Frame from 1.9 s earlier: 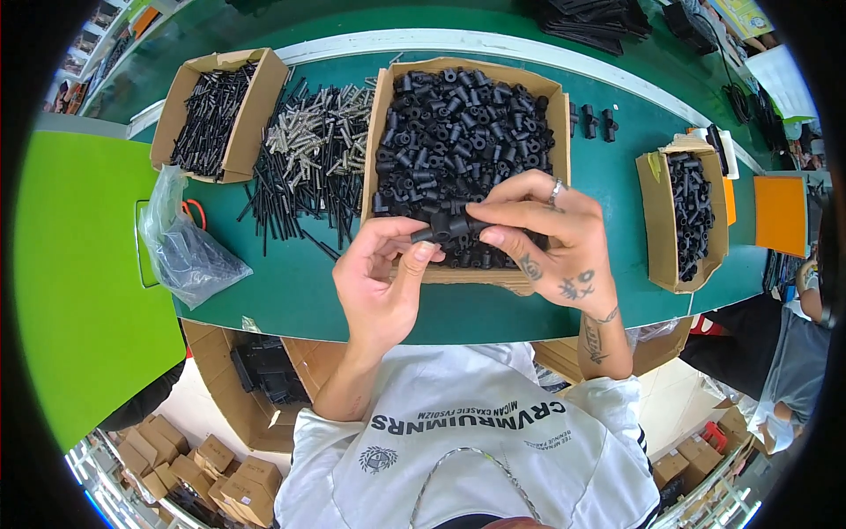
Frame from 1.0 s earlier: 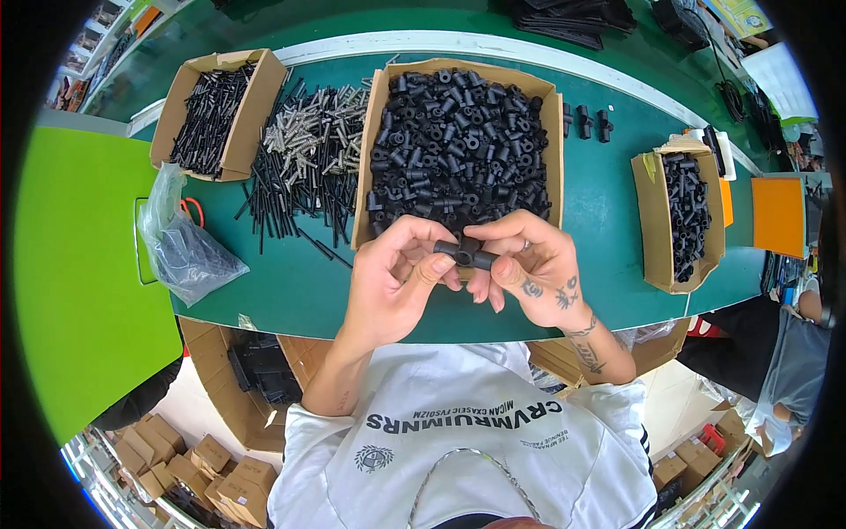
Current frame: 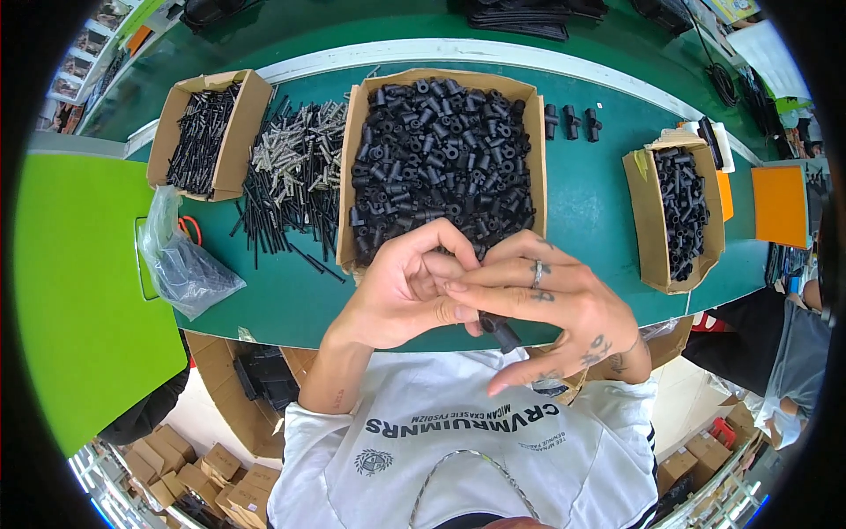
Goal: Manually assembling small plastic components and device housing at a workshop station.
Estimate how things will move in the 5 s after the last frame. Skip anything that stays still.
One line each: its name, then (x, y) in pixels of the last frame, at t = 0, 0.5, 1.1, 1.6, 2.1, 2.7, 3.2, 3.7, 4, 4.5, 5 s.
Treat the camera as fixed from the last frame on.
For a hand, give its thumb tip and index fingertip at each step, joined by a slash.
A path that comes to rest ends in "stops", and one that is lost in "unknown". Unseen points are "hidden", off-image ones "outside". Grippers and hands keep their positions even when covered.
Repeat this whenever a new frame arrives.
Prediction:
black plastic swivel joint: (497, 327) (468, 288) (481, 286) (570, 226) (557, 221) (669, 352) (599, 325) (592, 316) stops
black HME device housing: hidden hidden hidden hidden hidden (549, 339) (520, 312) (511, 311) stops
left hand: (473, 312)/(471, 267) (436, 238)/(468, 257) (459, 229)/(489, 261) (573, 38)/(585, 29) (579, 17)/outside (502, 366)/(499, 326) (468, 340)/(477, 320) (514, 351)/(547, 318) (522, 341)/(548, 318) (550, 357)/(582, 331) (538, 354)/(583, 330)
right hand: (497, 382)/(456, 296) (464, 342)/(446, 284) (480, 320)/(474, 283) (558, 238)/(579, 206) (550, 232)/(566, 199) (646, 386)/(691, 349) (596, 359)/(607, 327) (591, 347)/(594, 310) (591, 343)/(594, 313) (589, 343)/(588, 318) (588, 339)/(586, 320)

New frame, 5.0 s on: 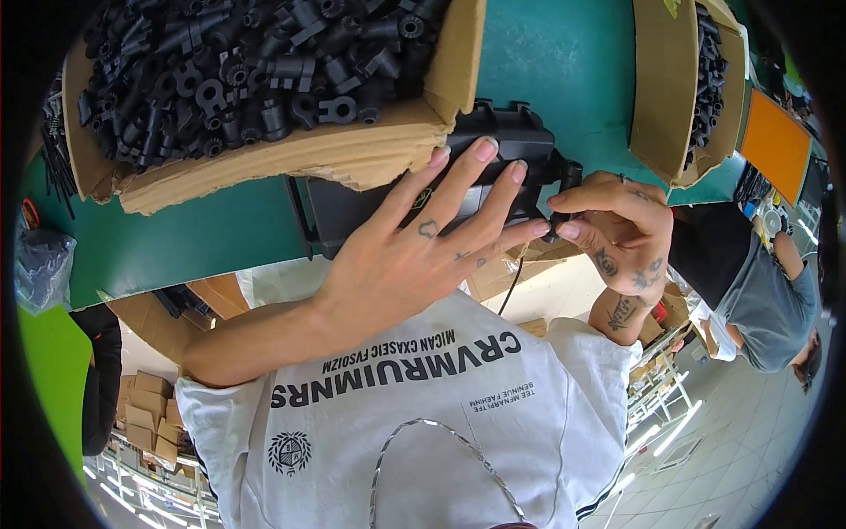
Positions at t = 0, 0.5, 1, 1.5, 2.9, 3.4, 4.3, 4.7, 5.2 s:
black HME device housing: (423, 184) (422, 185) (423, 187) (442, 186) hidden hidden hidden hidden hidden
left hand: (470, 243)/(546, 218) (482, 238)/(518, 205) (483, 237)/(522, 204) (467, 258)/(512, 226) (173, 182)/(166, 196) (125, 243)/(126, 240) (274, 17)/(256, 13) unknown
right hand: (552, 233)/(554, 205) (556, 232)/(557, 204) (552, 238)/(555, 202) (538, 232)/(575, 154) unknown

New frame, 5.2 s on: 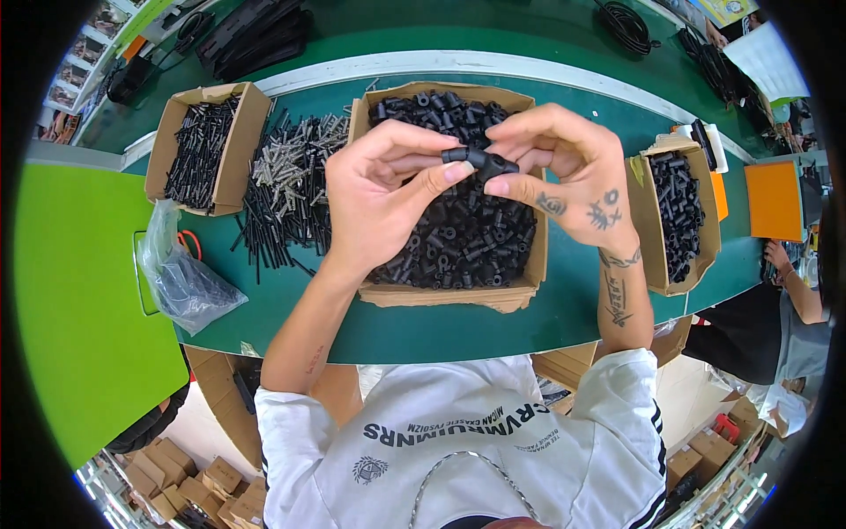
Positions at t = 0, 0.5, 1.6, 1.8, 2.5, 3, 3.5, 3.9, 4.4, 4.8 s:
black plastic eyelet connector: (459, 157) (458, 179) (411, 149) (415, 154) (418, 163) (428, 186) (462, 236) (478, 209) (482, 215) (577, 111)
black plastic mating connector: (498, 167) (479, 173) (435, 138) (432, 141) (439, 156) (453, 184) (477, 264) (495, 242) (496, 247) (578, 129)
left hand: (461, 170)/(450, 144) (462, 190)/(464, 172) (423, 168)/(413, 142) (428, 172)/(418, 148) (432, 178)/(428, 160) (443, 198)/(439, 179) (464, 257)/(444, 205) (505, 280)/(482, 193) (496, 268)/(475, 212) (488, 250)/(482, 230)
right hand: (492, 186)/(491, 145) (483, 158)/(479, 163) (482, 154)/(478, 131) (484, 159)/(480, 133) (470, 179)/(464, 150) (478, 216)/(471, 169) (490, 312)/(460, 227) (507, 319)/(509, 162) (507, 299)/(507, 182) (605, 157)/(604, 97)

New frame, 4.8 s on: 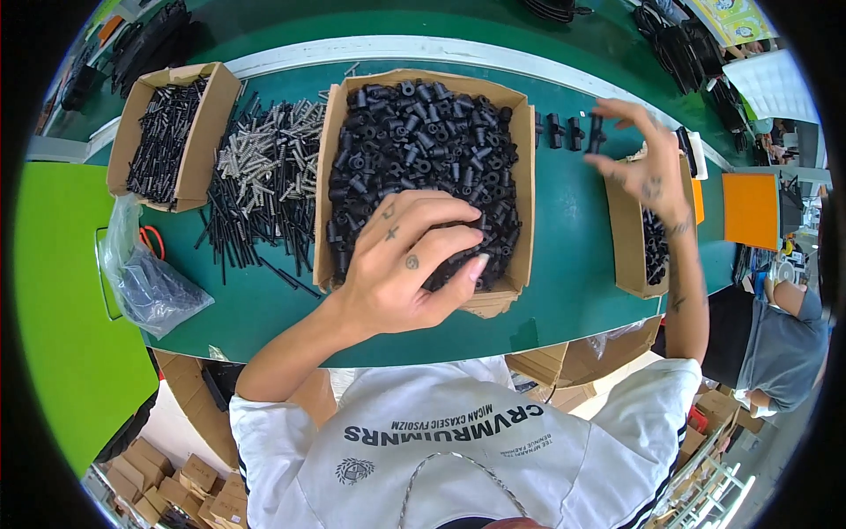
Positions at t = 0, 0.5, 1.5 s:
left hand: (474, 254)/(471, 235) (434, 209)/(437, 190) (438, 212)/(445, 196)
right hand: (594, 161)/(601, 101) (594, 156)/(590, 111) (644, 238)/(643, 227)

